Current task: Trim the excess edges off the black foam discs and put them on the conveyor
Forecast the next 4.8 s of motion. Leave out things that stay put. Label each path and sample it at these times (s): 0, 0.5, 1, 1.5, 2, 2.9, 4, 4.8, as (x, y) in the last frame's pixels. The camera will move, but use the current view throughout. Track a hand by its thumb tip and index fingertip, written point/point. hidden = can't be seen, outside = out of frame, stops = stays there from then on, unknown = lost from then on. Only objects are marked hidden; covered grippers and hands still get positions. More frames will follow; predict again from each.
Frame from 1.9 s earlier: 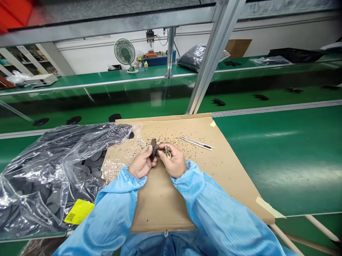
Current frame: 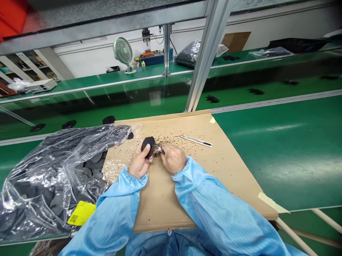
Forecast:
small metal cutters with cream handles: (161, 150) (162, 151) (164, 150) (159, 157) (157, 159) (163, 151) (167, 149) (155, 105)
stack of black foam discs: (148, 146) (149, 147) (145, 145) (145, 154) (146, 155) (139, 152) (153, 148) (147, 109)
left hand: (151, 145)/(148, 144) (151, 145)/(148, 143) (145, 143)/(142, 139) (148, 146)/(148, 145) (150, 145)/(149, 145) (144, 147)/(147, 144) (152, 147)/(149, 141) (152, 144)/(149, 141)
right hand: (162, 152)/(161, 152) (158, 151)/(159, 155) (160, 149)/(161, 155) (156, 157)/(155, 158) (156, 160)/(156, 160) (159, 151)/(157, 155) (159, 153)/(157, 146) (156, 109)/(152, 106)

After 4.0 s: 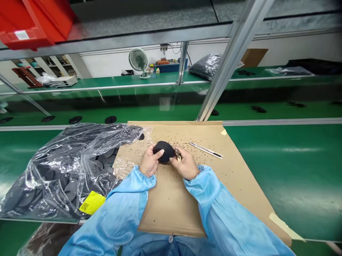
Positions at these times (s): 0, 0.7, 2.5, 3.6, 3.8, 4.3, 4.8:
small metal cutters with cream handles: (178, 154) (169, 111) hidden (189, 153) (184, 138) (150, 115) (149, 115)
stack of black foam discs: (164, 151) (161, 113) (147, 117) stops
stack of black foam discs: (215, 112) hidden hidden (159, 146) (161, 147) (163, 144) (165, 145)
left hand: (165, 150)/(161, 144) (164, 147)/(161, 144) (170, 152)/(168, 148) (158, 143)/(160, 146) (164, 145)/(164, 147) (169, 146)/(165, 148) (170, 148)/(166, 149)
right hand: (170, 157)/(168, 150) (169, 114)/(166, 111) unknown

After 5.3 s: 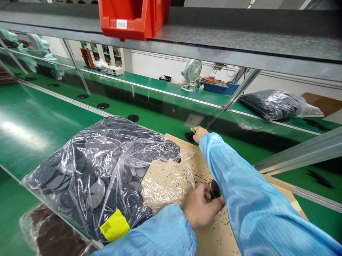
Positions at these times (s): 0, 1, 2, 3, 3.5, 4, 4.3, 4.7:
small metal cutters with cream handles: (193, 130) hidden (243, 224) (225, 207) stops
stack of black foam discs: (190, 137) (203, 147) stops
stack of black foam discs: (215, 189) (211, 193) (230, 209) (203, 191) stops
left hand: (227, 202)/(215, 197) (223, 203)/(213, 188) (224, 212)/(221, 199) (207, 189)/(204, 183) (207, 189)/(204, 183) stops

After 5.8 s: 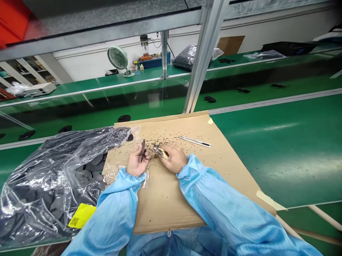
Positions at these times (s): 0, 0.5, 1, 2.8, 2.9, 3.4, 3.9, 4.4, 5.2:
small metal cutters with cream handles: (161, 151) (157, 157) (157, 158) (114, 149) (132, 137) (166, 144) (169, 144) (176, 140) (166, 149)
single black foam disc: hidden hidden hidden (101, 160) (116, 146) (154, 144) (158, 148) (159, 146) (155, 148)
right hand: (161, 155)/(158, 150) (160, 160)/(157, 155) (162, 159)/(160, 156) (106, 156)/(108, 154) (120, 146)/(124, 143) (156, 148)/(157, 145) (158, 147)/(160, 146) (164, 142)/(167, 141) (158, 148)/(159, 147)

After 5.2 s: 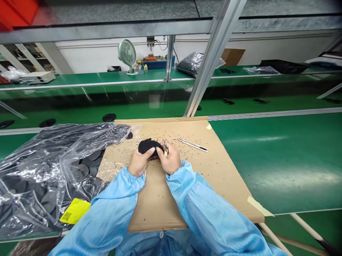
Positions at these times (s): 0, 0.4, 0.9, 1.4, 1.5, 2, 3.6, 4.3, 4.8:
small metal cutters with cream handles: (166, 149) (165, 149) (166, 148) (161, 150) (160, 151) (152, 157) (173, 144) (175, 148) (170, 146)
stack of black foam discs: (148, 147) (146, 148) (137, 150) (137, 146) (138, 147) (136, 152) (130, 113) (138, 114) (138, 114)
stack of black foam discs: (199, 108) (199, 108) (199, 108) (199, 108) (199, 108) (199, 108) hidden hidden (176, 101)
left hand: (154, 148)/(152, 142) (154, 149)/(151, 143) (164, 156)/(158, 149) (155, 150)/(151, 142) (153, 150)/(149, 141) (150, 155)/(146, 145) (142, 113)/(140, 104) (182, 108)/(180, 106) (176, 105)/(173, 99)
right hand: (158, 147)/(158, 147) (157, 147)/(157, 147) (152, 152)/(156, 147) (152, 150)/(153, 146) (152, 152)/(152, 147) (150, 155)/(148, 152) (168, 143)/(167, 139) (170, 145)/(171, 142) (165, 145)/(167, 141)

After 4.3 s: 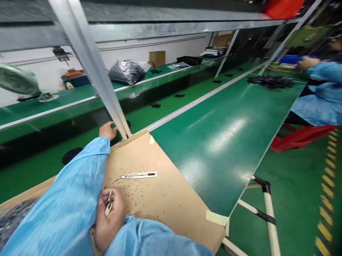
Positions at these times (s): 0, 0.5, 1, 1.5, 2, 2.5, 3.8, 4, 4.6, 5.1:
small metal cutters with cream handles: (110, 203) (103, 203) (76, 234) (76, 245) (91, 219) (79, 227) (80, 233) (75, 242) (75, 247) (79, 246)
stack of black foam discs: hidden (96, 133) outside outside outside outside outside outside outside outside
left hand: (118, 129)/(115, 126) (103, 132)/(97, 127) unknown
right hand: (101, 202)/(101, 197) (93, 206)/(95, 200) (59, 252)/(63, 228) outside/(65, 245) (66, 243)/(80, 211) (73, 239)/(73, 218) (74, 243)/(69, 228) (73, 253)/(66, 238) outside/(64, 246) (86, 249)/(77, 249)

